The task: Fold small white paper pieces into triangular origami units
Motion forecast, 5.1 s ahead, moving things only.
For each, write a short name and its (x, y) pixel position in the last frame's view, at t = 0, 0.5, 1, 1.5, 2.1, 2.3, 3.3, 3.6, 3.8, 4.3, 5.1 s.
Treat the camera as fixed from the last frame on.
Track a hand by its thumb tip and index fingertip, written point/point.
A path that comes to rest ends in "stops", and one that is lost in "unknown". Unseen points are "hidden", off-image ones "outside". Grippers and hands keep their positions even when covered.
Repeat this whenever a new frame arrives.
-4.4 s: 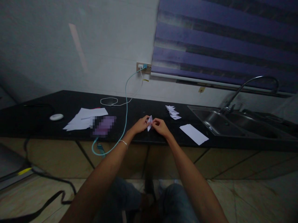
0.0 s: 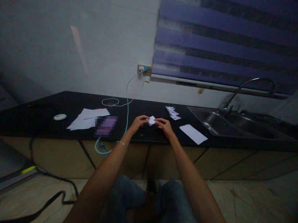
left hand: (149, 121)/(150, 119) (149, 121)/(149, 119) (150, 121)/(150, 119) (151, 121)/(151, 120) (150, 120)/(150, 119) (150, 121)/(150, 120) (152, 123)/(151, 126) (152, 122)/(150, 127) (153, 123)/(151, 127) (151, 121)/(149, 127) (150, 122)/(151, 119)
right hand: (156, 122)/(155, 120) (156, 122)/(155, 119) (156, 122)/(155, 120) (156, 121)/(154, 121) (156, 121)/(157, 119) (156, 121)/(156, 120) (154, 123)/(152, 123) (152, 125)/(152, 125) (153, 125)/(153, 126) (155, 122)/(154, 121) (156, 122)/(155, 119)

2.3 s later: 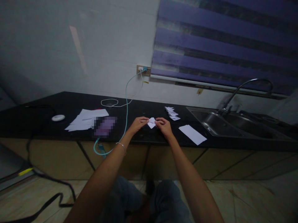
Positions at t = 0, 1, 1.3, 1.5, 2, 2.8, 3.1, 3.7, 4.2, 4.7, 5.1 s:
left hand: (150, 121)/(150, 120) (151, 123)/(150, 127) (151, 123)/(150, 127) (152, 123)/(151, 128) (150, 121)/(148, 128) (149, 123)/(150, 119) (149, 122)/(150, 122) (147, 118)/(150, 119) (151, 122)/(151, 129) (152, 121)/(150, 130) (154, 126)/(154, 131)
right hand: (155, 122)/(155, 120) (153, 124)/(152, 123) (152, 125)/(151, 126) (152, 125)/(152, 127) (154, 123)/(153, 122) (155, 122)/(155, 120) (154, 124)/(154, 121) (154, 124)/(153, 122) (154, 125)/(152, 121) (153, 124)/(152, 126) (153, 125)/(152, 126)

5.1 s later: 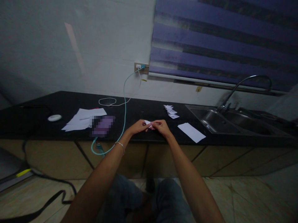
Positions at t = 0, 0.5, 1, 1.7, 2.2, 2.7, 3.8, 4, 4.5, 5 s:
left hand: (152, 125)/(152, 129) (151, 123)/(149, 127) (150, 119)/(147, 125) (149, 122)/(150, 120) (149, 120)/(149, 120) (148, 118)/(147, 120) (150, 121)/(147, 125) (151, 122)/(148, 125) (151, 124)/(148, 125) (150, 123)/(149, 120)

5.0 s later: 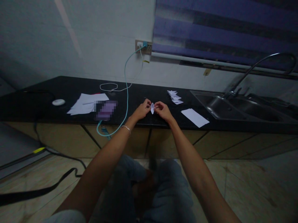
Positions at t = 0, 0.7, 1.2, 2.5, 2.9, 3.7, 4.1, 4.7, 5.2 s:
left hand: (153, 108)/(151, 105) (152, 107)/(154, 104) (153, 108)/(155, 104) (151, 109)/(153, 102) (154, 106)/(151, 108) (155, 107)/(153, 112) (154, 106)/(153, 111) (150, 101)/(150, 105) (154, 107)/(152, 102)
right hand: (154, 109)/(154, 107) (155, 107)/(154, 104) (155, 102)/(153, 106) (151, 110)/(152, 104) (152, 112)/(150, 111) (153, 109)/(151, 115) (154, 108)/(151, 112) (157, 104)/(153, 105) (157, 104)/(155, 105)

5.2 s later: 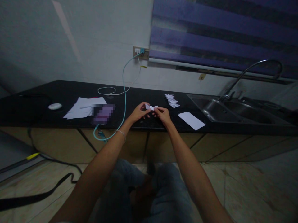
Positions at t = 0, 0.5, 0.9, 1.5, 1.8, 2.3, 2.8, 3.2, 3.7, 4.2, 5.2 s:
small folded white paper: (151, 108) (150, 109) (151, 109) (149, 110) (149, 112) (151, 111) (151, 109) (150, 109) (151, 111) (151, 113) (174, 107)
left hand: (151, 111)/(150, 106) (152, 113)/(150, 113) (152, 113)/(149, 112) (150, 111)/(147, 106) (151, 112)/(148, 106) (151, 112)/(150, 115) (150, 110)/(150, 115) (151, 110)/(149, 113) (152, 113)/(151, 115) (152, 116)/(153, 117) (151, 113)/(154, 113)
right hand: (155, 108)/(153, 109) (152, 112)/(154, 100) (153, 110)/(153, 109) (152, 111)/(152, 109) (151, 113)/(151, 112) (152, 112)/(153, 111) (154, 110)/(155, 110) (151, 114)/(153, 112) (153, 112)/(153, 110) (151, 112)/(152, 112) (177, 109)/(175, 111)

